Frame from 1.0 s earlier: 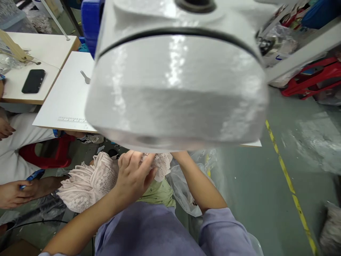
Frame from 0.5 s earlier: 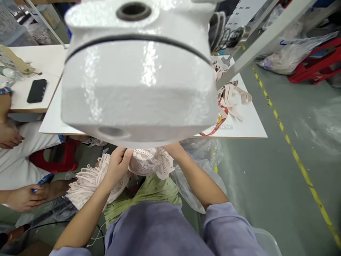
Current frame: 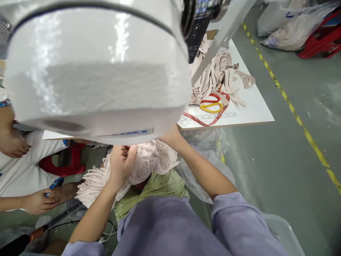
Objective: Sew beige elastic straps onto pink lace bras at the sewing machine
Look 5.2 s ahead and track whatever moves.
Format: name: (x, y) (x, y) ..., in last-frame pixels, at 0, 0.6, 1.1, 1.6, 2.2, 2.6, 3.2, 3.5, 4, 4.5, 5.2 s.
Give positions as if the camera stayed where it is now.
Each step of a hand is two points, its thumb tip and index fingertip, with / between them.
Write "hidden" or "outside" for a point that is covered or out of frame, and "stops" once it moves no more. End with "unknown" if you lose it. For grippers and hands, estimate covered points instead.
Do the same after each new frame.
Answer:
pink lace bra: (148, 161) (151, 160) (183, 198) (158, 169) (155, 170) (155, 173) (154, 179) (153, 181) (151, 178) (147, 175) (150, 183)
beige elastic strap: hidden hidden (169, 164) (188, 158) (156, 182) (152, 183) (150, 186) (148, 192) (144, 191) (143, 184) (149, 173)
left hand: (134, 145)/(131, 149) (138, 145)/(131, 144) (176, 190)/(180, 193) (127, 169)/(127, 168) (151, 188)/(152, 175) (149, 185)/(148, 188) (144, 189)/(147, 189) (145, 194)/(148, 193) (142, 189)/(141, 194) (142, 182)/(144, 183) (144, 184)/(148, 180)
right hand: (149, 121)/(148, 121) (151, 121)/(150, 121) (167, 148)/(168, 148) (242, 132)/(243, 142) (158, 184)/(161, 180) (153, 188)/(151, 183) (154, 196)/(154, 194) (151, 206)/(151, 208) (146, 201)/(146, 203) (144, 192)/(142, 194) (152, 173)/(150, 174)

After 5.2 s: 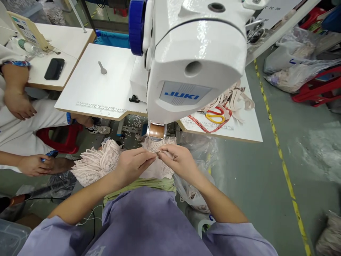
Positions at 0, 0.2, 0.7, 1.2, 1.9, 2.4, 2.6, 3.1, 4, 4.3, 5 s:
pink lace bra: (157, 160) (158, 161) (158, 162) (160, 158) (157, 154) (161, 154) (165, 151) (167, 145) (165, 146) (163, 146) (127, 178)
beige elastic strap: (157, 152) (158, 155) (158, 155) (159, 139) (159, 132) (161, 132) hidden hidden hidden hidden (125, 145)
left hand: (152, 159)/(156, 157) (153, 158)/(155, 158) (155, 155)/(155, 156) (154, 144)/(151, 145) (141, 141)/(153, 135) (146, 141)/(156, 133) (150, 139)/(155, 132) (149, 138)/(153, 138) (147, 136)/(149, 138) (148, 134)/(147, 132) (121, 150)/(127, 153)
right hand: (160, 153)/(157, 154) (160, 158)/(157, 161) (158, 159)/(158, 161) (161, 142)/(161, 145) (162, 136)/(158, 131) (164, 139)/(165, 128) (166, 133)/(162, 130) (165, 127)/(163, 126) (164, 127)/(162, 129) (165, 129)/(166, 122) (129, 161)/(130, 154)

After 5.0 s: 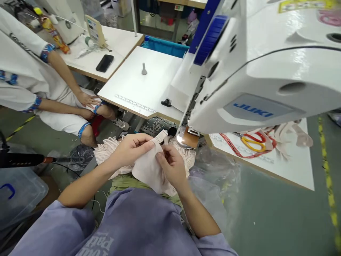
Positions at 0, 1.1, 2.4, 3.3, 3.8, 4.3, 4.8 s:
pink lace bra: (155, 169) (188, 161) (190, 169) (180, 162) (182, 161) (182, 160) (183, 165)
beige elastic strap: (159, 139) (171, 139) (174, 156) (173, 150) (177, 151) (174, 145) hidden
red and yellow scissors: (253, 142) (253, 142) (261, 148) (181, 170) (184, 176) (180, 171) (244, 145)
left hand: (158, 142)/(159, 146) (170, 146)/(168, 146) (178, 150)/(172, 152) (173, 155)/(174, 161) (178, 151)/(174, 157) (175, 150)/(171, 156) (170, 145)/(171, 145)
right hand: (160, 154)/(159, 149) (168, 147)/(169, 138) (270, 161)/(266, 152) (181, 176)/(184, 165) (180, 184)/(186, 171) (180, 176)/(181, 166) (242, 149)/(245, 144)

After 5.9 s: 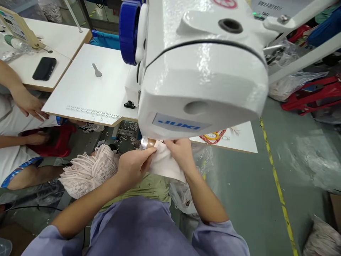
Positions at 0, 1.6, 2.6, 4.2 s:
pink lace bra: (165, 162) (161, 156) (161, 161) (163, 165)
left hand: (150, 156)/(154, 149) (144, 148)/(148, 145) (150, 153)/(154, 151) (153, 171)/(147, 176)
right hand: (164, 137)/(166, 137) (164, 134)/(160, 132) (168, 143)/(166, 141) (231, 84)/(231, 93)

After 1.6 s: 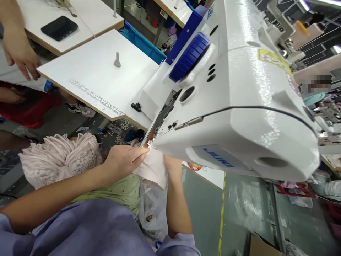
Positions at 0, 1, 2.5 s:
pink lace bra: (153, 166) (152, 170) (152, 175)
left hand: (144, 153)/(147, 151) (149, 161)/(152, 160) (143, 179)/(131, 181)
right hand: (162, 146)/(158, 142) (161, 155)/(159, 152) (227, 126)/(224, 133)

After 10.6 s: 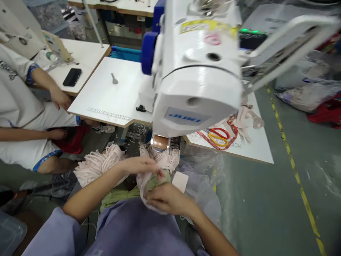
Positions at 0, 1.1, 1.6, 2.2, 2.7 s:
pink lace bra: (157, 167) (156, 169) (160, 167) (163, 158) (172, 163)
beige elastic strap: (145, 186) (154, 168) (155, 165) (150, 161) (158, 161)
left hand: (158, 167)/(159, 178) (152, 169)/(147, 176) (150, 168)/(148, 171) (150, 159)/(151, 161) (156, 161)/(156, 162)
right hand: (154, 197)/(153, 202) (158, 165)/(154, 165) (159, 166)/(160, 169) (151, 162)/(151, 163) (162, 166)/(161, 168)

